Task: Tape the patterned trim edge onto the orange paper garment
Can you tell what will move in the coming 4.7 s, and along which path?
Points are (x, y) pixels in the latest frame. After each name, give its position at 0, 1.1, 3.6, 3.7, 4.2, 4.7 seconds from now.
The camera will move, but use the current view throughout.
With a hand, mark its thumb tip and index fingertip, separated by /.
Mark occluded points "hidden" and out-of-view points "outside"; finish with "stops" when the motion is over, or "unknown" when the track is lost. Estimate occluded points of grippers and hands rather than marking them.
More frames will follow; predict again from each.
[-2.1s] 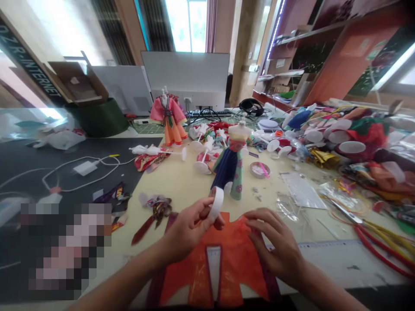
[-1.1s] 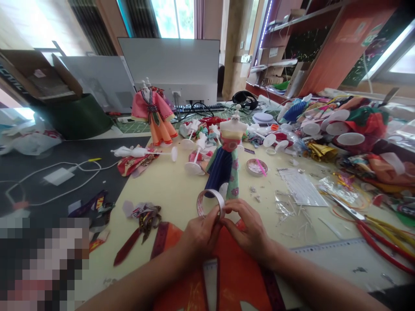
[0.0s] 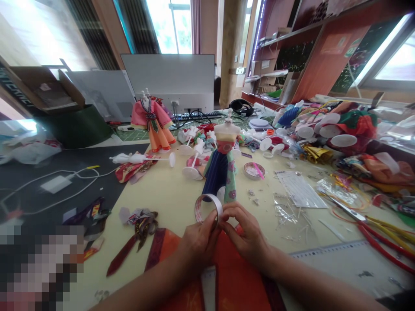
red and yellow handled scissors: (366, 221) (366, 221) (379, 229) (379, 229) (381, 217) outside
left hand: (218, 229)/(221, 209) (217, 229)/(221, 210) (211, 227)/(213, 221) (212, 227)/(214, 221) (210, 228)/(213, 222) (209, 220)/(206, 215)

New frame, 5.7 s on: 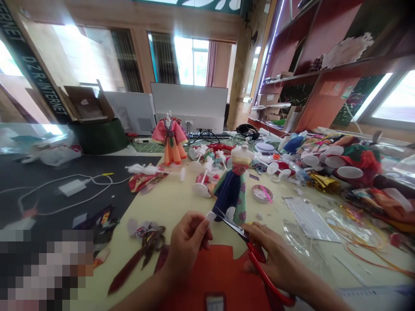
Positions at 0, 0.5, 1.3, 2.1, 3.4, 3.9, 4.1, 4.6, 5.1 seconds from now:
left hand: (210, 219)/(206, 224) (216, 225)/(212, 230) (217, 227)/(214, 232) (217, 227)/(214, 231) (210, 221)/(207, 226) stops
right hand: (243, 266)/(238, 233) (240, 272)/(235, 237) (239, 274)/(235, 238) (238, 266)/(236, 239) (241, 262)/(238, 235) (241, 260)/(238, 234) (240, 260)/(238, 235) (242, 256)/(238, 234) (242, 256)/(238, 234)

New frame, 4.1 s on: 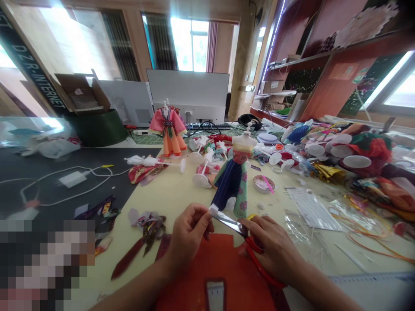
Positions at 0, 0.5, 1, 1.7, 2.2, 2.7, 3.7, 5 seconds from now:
red and yellow handled scissors: (247, 234) (247, 233) (247, 234) (249, 228) (246, 227) (244, 226) (244, 227) (242, 232)
left hand: (212, 212)/(209, 216) (212, 212)/(209, 216) (211, 212)/(209, 216) (210, 210)/(208, 214) (199, 206)/(200, 198) (206, 206)/(208, 214) (209, 216)/(209, 222) (215, 223)/(213, 215)
right hand: (241, 248)/(238, 224) (242, 244)/(239, 223) (242, 244)/(239, 224) (247, 234)/(245, 219) (245, 234)/(243, 218) (250, 229)/(241, 217) (250, 232)/(241, 220) (248, 237)/(240, 224)

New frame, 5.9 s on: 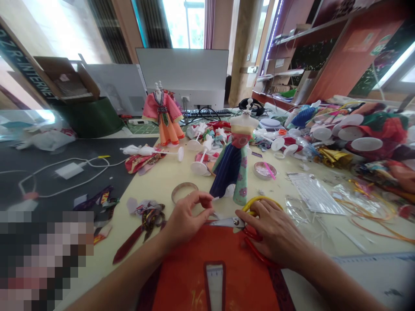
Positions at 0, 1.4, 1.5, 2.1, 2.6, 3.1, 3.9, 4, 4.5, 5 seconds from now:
red and yellow handled scissors: (241, 223) (405, 238) (396, 232) stops
small white tape strip: (213, 217) (216, 215) (223, 222) (239, 234) (242, 238) (246, 238) (260, 220) (260, 222) (261, 229) (257, 221)
small white tape strip: hidden (219, 201) (224, 206) (234, 216) (234, 217) (237, 219) (253, 212) (251, 202) (260, 203) (257, 195)
left hand: (212, 209)/(213, 201) (219, 210)/(213, 202) (221, 212)/(217, 205) (228, 230)/(232, 215) (229, 234)/(234, 217) (229, 236)/(237, 219) (244, 233)/(251, 214) (251, 227)/(252, 205) (267, 229)/(260, 205) (262, 220)/(257, 197)
right hand: (245, 231)/(236, 214) outside (408, 244)/(407, 226) (315, 240)/(305, 233) (247, 242)/(244, 242) (253, 237)/(256, 245) (271, 222)/(267, 224) (272, 225)/(266, 226) (277, 234)/(271, 235) (284, 222)/(275, 223)

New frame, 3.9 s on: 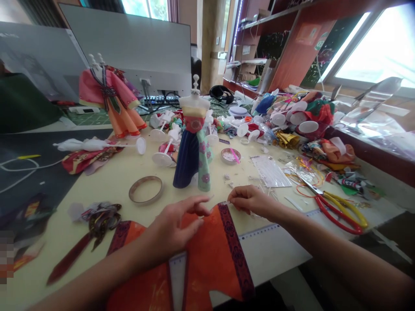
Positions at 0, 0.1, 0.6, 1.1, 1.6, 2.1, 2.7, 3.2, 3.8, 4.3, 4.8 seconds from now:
small white tape strip: (226, 203) (225, 204) (225, 211) (222, 204) stops
small white tape strip: (212, 197) (212, 188) (221, 187) (220, 180) (220, 177) (218, 180) (217, 179) (217, 179) (219, 179) (220, 180) (215, 177)
left hand: (202, 219)/(211, 199) (210, 211)/(213, 190) (227, 210)/(222, 189) (224, 202)/(220, 182) (221, 199)/(219, 180) (220, 202)/(218, 181) (220, 201)/(216, 180) (219, 201)/(216, 180) (219, 201)/(219, 181) (219, 202)/(220, 182) (215, 200)/(215, 178)
right hand: (232, 203)/(229, 206) (232, 205)/(228, 207) (236, 212)/(231, 215) (242, 201)/(235, 203) (234, 218)/(232, 222) (235, 219)/(233, 222) (235, 218)/(232, 222) (235, 218)/(232, 221) (234, 209)/(232, 213) (230, 210)/(229, 211) (231, 210)/(226, 210)

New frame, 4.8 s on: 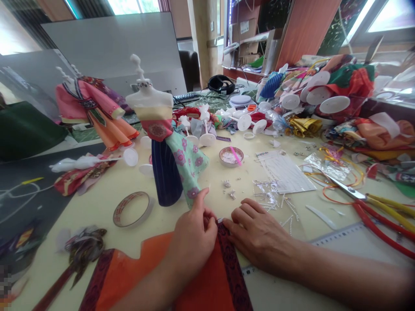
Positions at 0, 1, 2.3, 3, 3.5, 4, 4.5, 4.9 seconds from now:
small white tape strip: (209, 187) hidden hidden hidden hidden (202, 224) (199, 229) (201, 231)
left hand: (210, 218)/(210, 189) (208, 238)/(226, 214) (203, 242)/(218, 216) (202, 241)/(217, 215) (202, 243)/(218, 217) (192, 239)/(201, 226) (193, 235)/(198, 234) (196, 239)/(202, 235)
right hand: (231, 231)/(226, 229) (232, 231)/(229, 230) (228, 230)/(219, 224) (227, 232)/(220, 225) (231, 229)/(223, 227) (238, 214)/(229, 212) (206, 224)/(203, 228) (207, 225)/(209, 233)

